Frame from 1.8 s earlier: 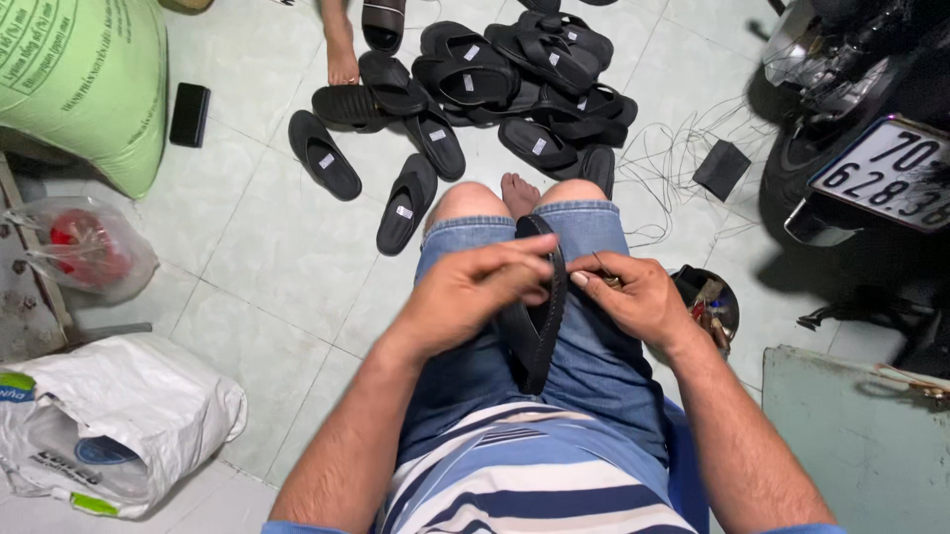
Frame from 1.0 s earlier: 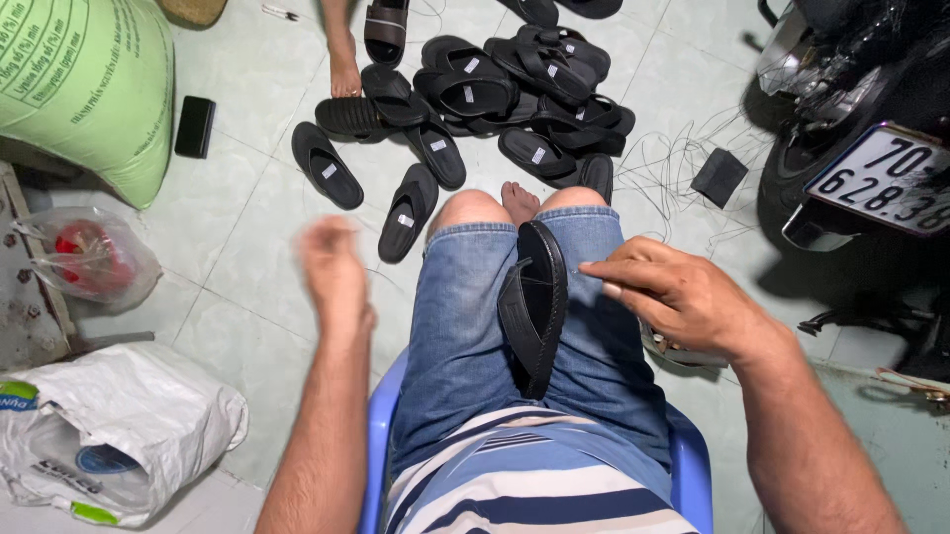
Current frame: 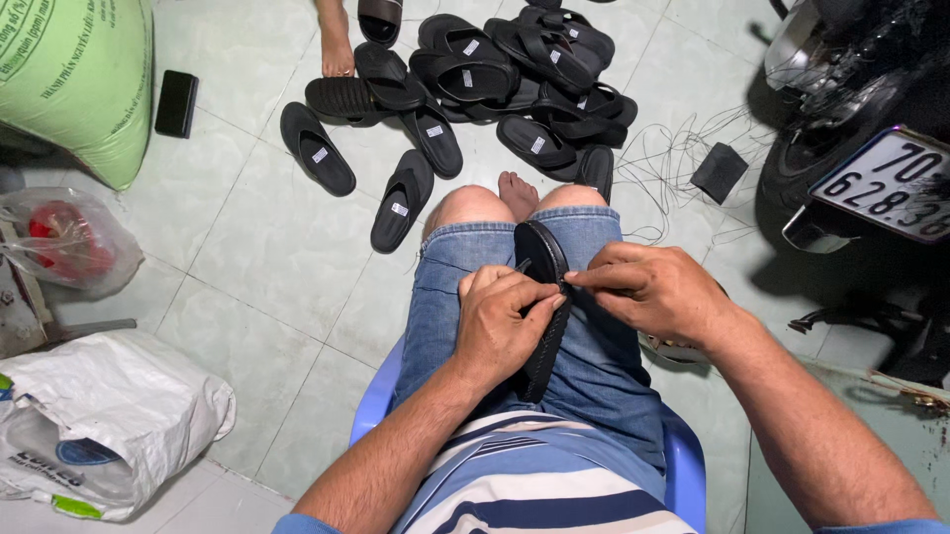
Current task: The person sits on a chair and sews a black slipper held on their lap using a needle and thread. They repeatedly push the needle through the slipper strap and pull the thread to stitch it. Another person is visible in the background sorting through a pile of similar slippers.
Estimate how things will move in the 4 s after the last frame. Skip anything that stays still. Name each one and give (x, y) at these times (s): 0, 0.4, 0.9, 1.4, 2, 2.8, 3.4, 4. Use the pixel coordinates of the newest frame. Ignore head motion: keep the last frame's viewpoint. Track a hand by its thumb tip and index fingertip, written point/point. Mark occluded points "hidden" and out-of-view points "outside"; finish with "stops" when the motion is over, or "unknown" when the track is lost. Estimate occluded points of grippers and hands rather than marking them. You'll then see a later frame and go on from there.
sewing awl with brass handle: (573, 283) (565, 282) (573, 282) (566, 285) (619, 275) (889, 219) (611, 284) (606, 285)
black sewing thread: hidden (535, 297) hidden hidden hidden (595, 273) hidden hidden
left hand: (557, 300)/(557, 291) (523, 310)/(522, 306) (541, 296)/(552, 257) (542, 298)/(553, 255) (547, 297)/(561, 256) (500, 266)/(509, 259) (543, 303)/(559, 312) (538, 292)/(549, 269)
right hand: (590, 292)/(568, 281) (587, 295)/(571, 285) (590, 290)/(573, 282) (589, 300)/(567, 288) (584, 283)/(581, 276) (897, 171)/(912, 169) (580, 285)/(576, 279) (576, 286)/(572, 283)

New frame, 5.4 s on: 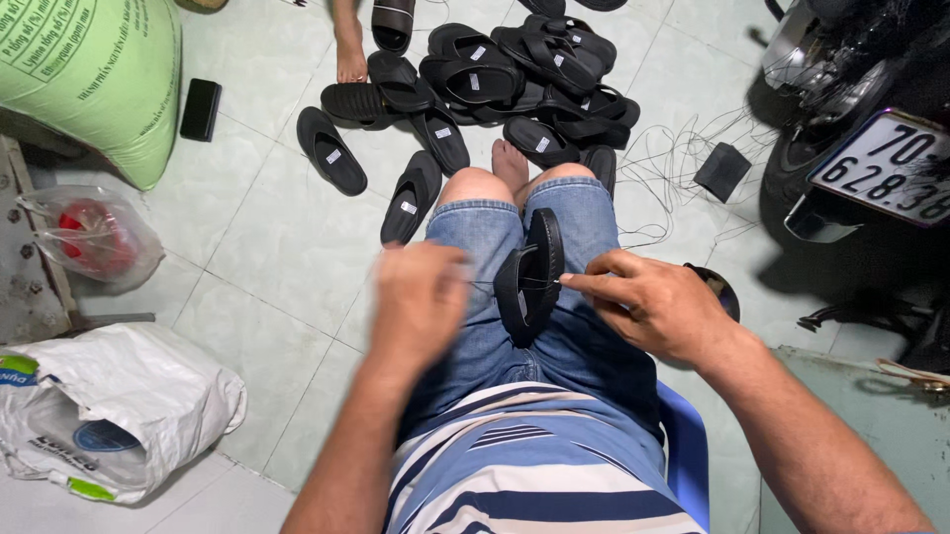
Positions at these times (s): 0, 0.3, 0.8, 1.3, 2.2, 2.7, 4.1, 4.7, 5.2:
black flip-flop slipper: (530, 277) (542, 270) (545, 255) (547, 265) (546, 265) (547, 263) (550, 267) (538, 265) (549, 256)
sewing awl with brass handle: (561, 282) (563, 279) (566, 275) (569, 271) (626, 281) (604, 273) (611, 288) (576, 259) (575, 261)
black sewing thread: (497, 283) (507, 283) (524, 284) (541, 284) (587, 271) (576, 283) (566, 283) (502, 270) (513, 273)
left hand: (458, 275)/(470, 260) (548, 292)/(546, 282) (560, 281)/(560, 271) (519, 300)/(517, 296) (533, 270)/(559, 244) (531, 303)/(540, 258) (546, 283)/(554, 265) (373, 224)/(350, 213) (558, 283)/(558, 271)
right hand: (591, 298)/(569, 284) (594, 294)/(568, 280) (597, 282)/(579, 269) (591, 287)/(578, 272) (598, 296)/(592, 269) (591, 277)/(578, 287) (574, 291)/(571, 280) (593, 273)/(577, 255) (602, 281)/(581, 270)

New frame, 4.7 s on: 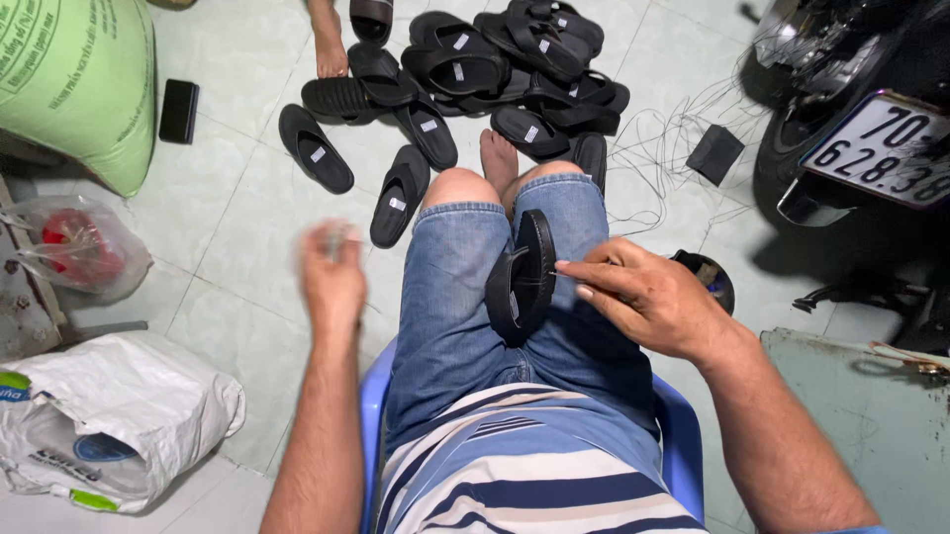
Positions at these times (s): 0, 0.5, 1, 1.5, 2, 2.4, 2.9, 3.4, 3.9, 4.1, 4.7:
black flip-flop slipper: (522, 279) (535, 267) (531, 261) (534, 278) (542, 272) (533, 279) (532, 276) (528, 279) (540, 282) (544, 277) (536, 281)
sewing awl with brass handle: (561, 271) (561, 273) (560, 274) (560, 275) (590, 279) (614, 281) (594, 290) (754, 245) (597, 289) (605, 284) (587, 279)
black sewing thread: (490, 277) (501, 282) (515, 286) (529, 292) (552, 281) (571, 273) (534, 298) (533, 279) (560, 281) (602, 244) (551, 264)
left hand: (356, 238)/(333, 227) (546, 293)/(545, 281) (551, 284)/(551, 278) (506, 305)/(502, 299) (538, 292)/(552, 254) (521, 271)/(550, 254) (514, 312)/(519, 265) (504, 283)/(513, 278) (522, 325)/(539, 324) (540, 323)/(553, 300) (522, 285)/(528, 290)
right hand: (579, 286)/(562, 267) (590, 291)/(568, 280) (581, 285)/(567, 276) (577, 288)/(563, 278) (579, 292)/(563, 276) (579, 301)/(574, 257) (561, 287)/(549, 298) (808, 172)/(795, 193) (563, 284)/(558, 276) (573, 283)/(563, 275) (567, 296)/(559, 258)

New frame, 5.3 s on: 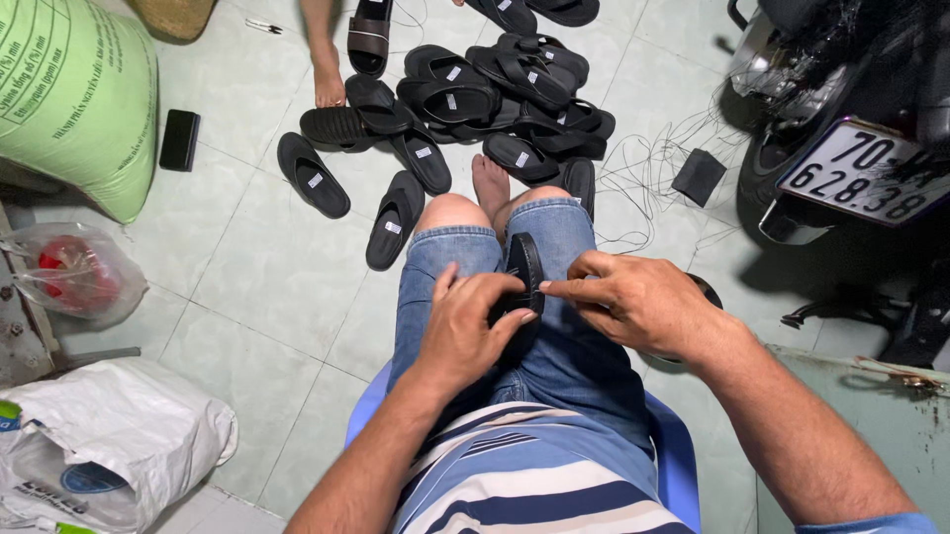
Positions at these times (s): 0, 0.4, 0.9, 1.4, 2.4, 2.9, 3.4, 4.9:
sewing awl with brass handle: (563, 289) (556, 287) (548, 284) (547, 284) (587, 288) (557, 290) (637, 268) (553, 282)
black sewing thread: (468, 279) (425, 279) (521, 299) hidden hidden hidden (514, 322) (479, 294)
left hand: (533, 315)/(525, 286) (544, 299)/(544, 292) (510, 311)/(506, 306) (527, 305)/(531, 270) (516, 310)/(516, 276) (496, 285)/(507, 265) (503, 322)/(519, 316) (309, 263)/(270, 229)
right hand: (580, 309)/(550, 295) (579, 300)/(560, 283) (568, 297)/(553, 287) (569, 300)/(551, 285) (554, 286)/(553, 304) (532, 300)/(530, 294) (607, 271)/(603, 229) (578, 297)/(559, 280)

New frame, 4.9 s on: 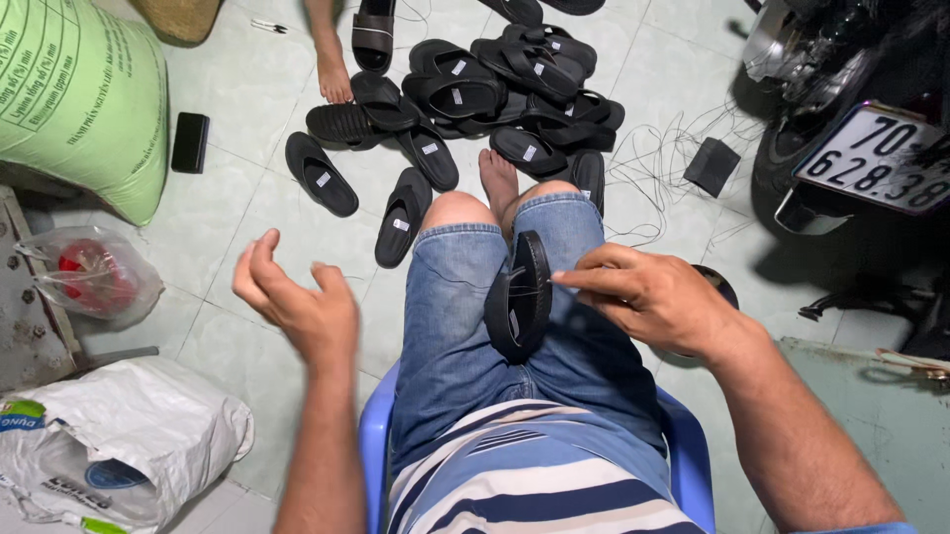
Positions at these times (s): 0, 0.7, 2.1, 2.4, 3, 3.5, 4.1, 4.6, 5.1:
black flip-flop slipper: (521, 297) (530, 270) (535, 290) (528, 287) (529, 288) (528, 284) (525, 293) (523, 286) (529, 295)
sewing awl with brass handle: (555, 282) hidden hidden (595, 281) (597, 267) (576, 295) (809, 172) (593, 267) (600, 281)
black sewing thread: (482, 294) hidden (579, 267) (558, 272) (549, 270) (525, 296) (563, 268) (555, 266) (504, 270)
left hand: (312, 266)/(272, 234) (551, 292)/(553, 283) (532, 271)/(554, 251) (530, 294)/(537, 254) (540, 282)/(543, 270) (519, 308)/(518, 281) (516, 301)/(525, 300) (489, 304)/(512, 313) (513, 287)/(531, 274)
right hand: (581, 297)/(562, 279) (592, 290)/(567, 281) (639, 282)/(606, 243) (556, 291)/(554, 276) (558, 275)/(554, 265) (544, 301)/(527, 292) (799, 141)/(817, 117) (562, 272)/(557, 265) (568, 289)/(563, 286)

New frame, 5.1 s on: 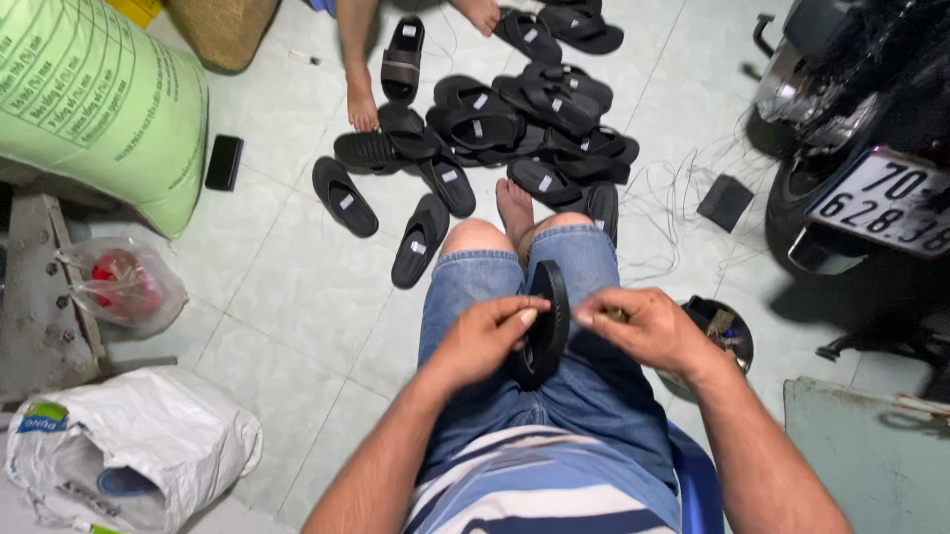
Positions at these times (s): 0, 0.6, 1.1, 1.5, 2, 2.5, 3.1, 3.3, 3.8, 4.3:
black flip-flop slipper: (545, 323) (532, 322) (544, 316) (553, 307) (553, 306) (551, 305) (553, 320) stops
sewing awl with brass handle: (615, 313) (601, 302) (567, 305) hidden hidden hidden hidden (616, 305) (638, 301) (610, 309)
black sewing thread: (522, 298) (468, 300) hidden hidden hidden hidden (598, 295) (576, 289) (581, 299) (566, 302)
left hand: (530, 315)/(547, 303) (397, 271)/(399, 270) (553, 325)/(546, 306) (571, 314)/(573, 305) (571, 316)/(573, 304) (560, 313)/(570, 304) (552, 297)/(570, 288) (547, 308)/(559, 285) (564, 307)/(569, 293) (544, 299)/(549, 290)
right hand: (583, 319)/(578, 316) (607, 320)/(584, 302) (600, 314)/(570, 305) (612, 311)/(583, 302) (595, 306)/(577, 298) (591, 312)/(577, 302) (639, 319)/(615, 280) (579, 311)/(576, 295) (603, 320)/(602, 302) (572, 313)/(573, 316)

